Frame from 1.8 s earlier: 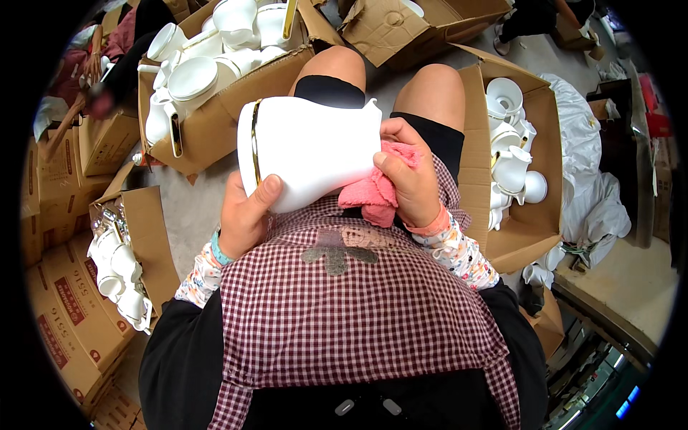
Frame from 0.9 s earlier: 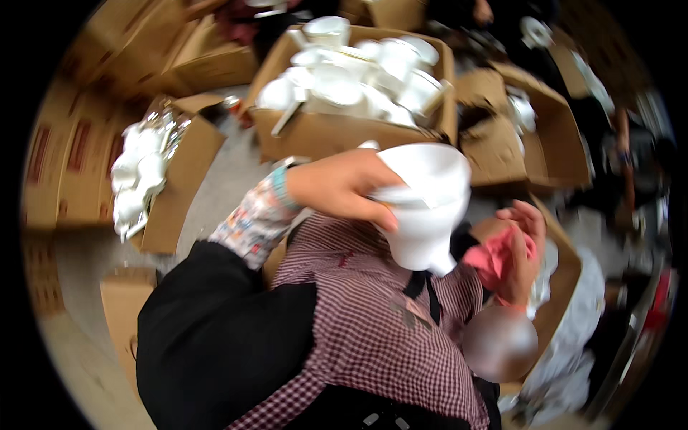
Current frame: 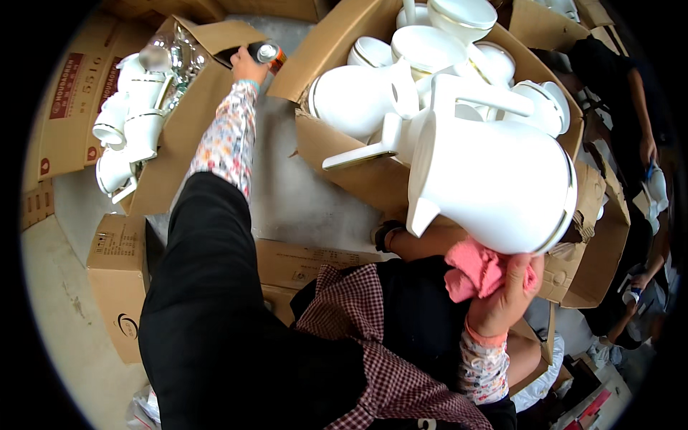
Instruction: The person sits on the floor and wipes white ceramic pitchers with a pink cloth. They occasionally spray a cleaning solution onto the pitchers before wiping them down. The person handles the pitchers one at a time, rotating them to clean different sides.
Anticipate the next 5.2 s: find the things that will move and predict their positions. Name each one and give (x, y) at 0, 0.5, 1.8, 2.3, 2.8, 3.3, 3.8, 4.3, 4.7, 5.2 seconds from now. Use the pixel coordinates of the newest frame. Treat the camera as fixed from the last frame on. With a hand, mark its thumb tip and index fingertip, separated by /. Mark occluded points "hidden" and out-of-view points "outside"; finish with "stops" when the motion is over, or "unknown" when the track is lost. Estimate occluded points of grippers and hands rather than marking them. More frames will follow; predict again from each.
white pitcher with gold band: (491, 183) (486, 177) (423, 245) (442, 256) (443, 263) (442, 260) (442, 258) (442, 260) (439, 257) (430, 255)
pink cloth: (478, 270) (480, 265) (435, 297) (449, 289) (448, 292) (445, 291) (444, 288) (444, 289) (442, 289) (434, 306)
orange spray can: (270, 56) (250, 73) (323, 267) (314, 258) (316, 260) (315, 259) (315, 257) (316, 257) (305, 239) (238, 118)
left hand: (271, 66)/(244, 47) (254, 74)/(226, 66) (344, 282)/(325, 225) (353, 274)/(360, 245) (355, 274)/(359, 246) (355, 274)/(357, 248) (353, 274)/(356, 249) (355, 274)/(357, 249) (337, 256)/(323, 212) (239, 118)/(184, 94)
right hand: (523, 253)/(521, 228) (519, 239)/(512, 223) (441, 279)/(446, 273) (448, 278)/(457, 277) (443, 282)/(453, 283) (442, 281)/(452, 279) (438, 280)/(449, 274) (438, 280)/(448, 278) (437, 279)/(448, 276) (433, 290)/(445, 289)

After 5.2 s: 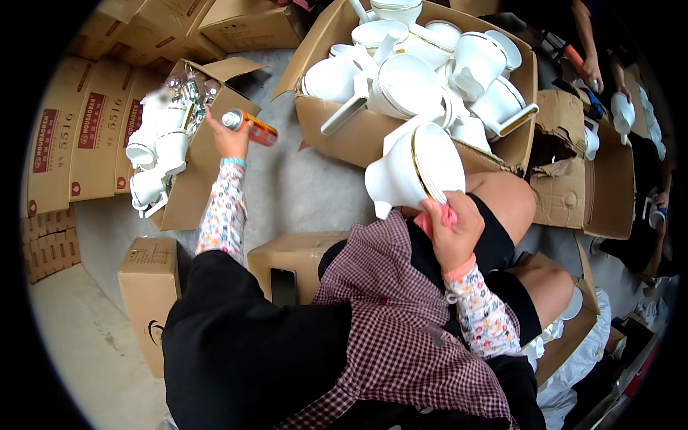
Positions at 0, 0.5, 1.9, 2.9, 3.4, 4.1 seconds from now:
white pitcher with gold band: (414, 170) (410, 164) (530, 215) (484, 335) (471, 320) (467, 312)
pink cloth: (434, 219) (427, 220) (482, 272) (545, 334) (504, 340) (487, 330)
orange spray can: (252, 128) (267, 86) (286, 101) (286, 101) (286, 101) hidden
left hand: (253, 121)/(208, 106) (276, 87)/(248, 64) (457, 276)/(465, 266) (477, 347)/(493, 301) (447, 344)/(450, 324) (431, 338)/(438, 318)
right hand: (427, 201)/(440, 201) (413, 209)/(430, 204) (548, 271)/(539, 254) (592, 325)/(585, 313) (491, 342)/(515, 335) (494, 334)/(509, 303)

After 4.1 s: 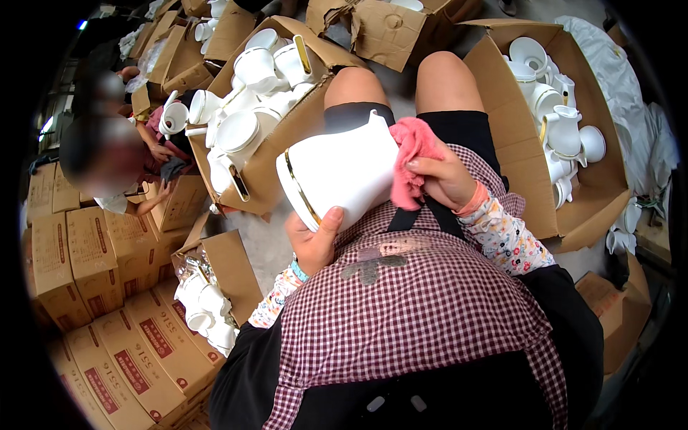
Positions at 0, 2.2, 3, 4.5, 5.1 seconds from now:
pink cloth: (412, 157) (421, 147) (419, 150) (396, 156) (390, 140)
left hand: (334, 213)/(333, 198) (328, 206)/(331, 194) (341, 217)/(341, 206) (342, 207)/(338, 194) (357, 211)/(348, 197)
right hand: (410, 152)/(398, 124) (420, 158)/(403, 143) (406, 159)/(395, 144) (374, 171)/(381, 143) (367, 141)/(369, 133)

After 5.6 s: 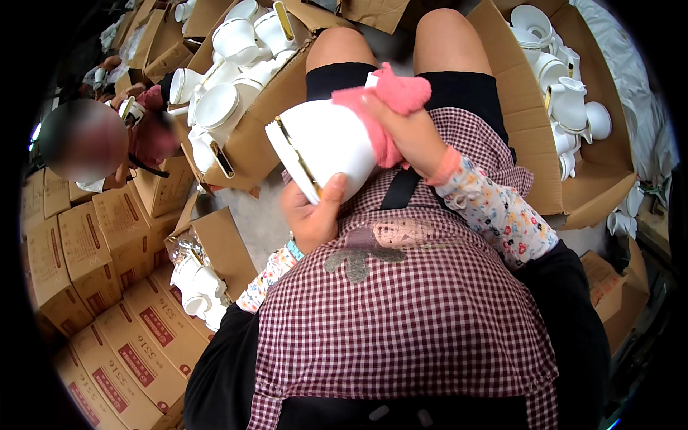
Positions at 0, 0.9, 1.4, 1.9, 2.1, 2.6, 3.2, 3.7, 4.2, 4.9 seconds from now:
white pitcher with gold band: (326, 143) (334, 143) (340, 146) (319, 132) (338, 147) (339, 143) (371, 142) (343, 134) (337, 122) (346, 133)
pink cloth: (385, 105) (382, 96) (413, 45) (361, 161) (340, 89) (350, 117) (437, 119) (348, 103) (350, 116) (369, 108)
left hand: (336, 180)/(332, 167) (355, 183)/(348, 175) (335, 198)/(334, 184) (309, 159)/(313, 145) (355, 186)/(350, 175) (339, 133)/(340, 99) (390, 165)/(398, 147) (359, 128)/(367, 101) (338, 120)/(352, 97) (359, 114)/(370, 101)
right hand: (362, 109)/(360, 109) (353, 92)/(349, 93) (382, 74)/(373, 38) (360, 176)/(335, 125) (330, 118)/(320, 94) (356, 134)/(331, 100) (368, 105)/(388, 108) (351, 97)/(333, 84) (348, 115)/(336, 107) (372, 113)/(353, 98)

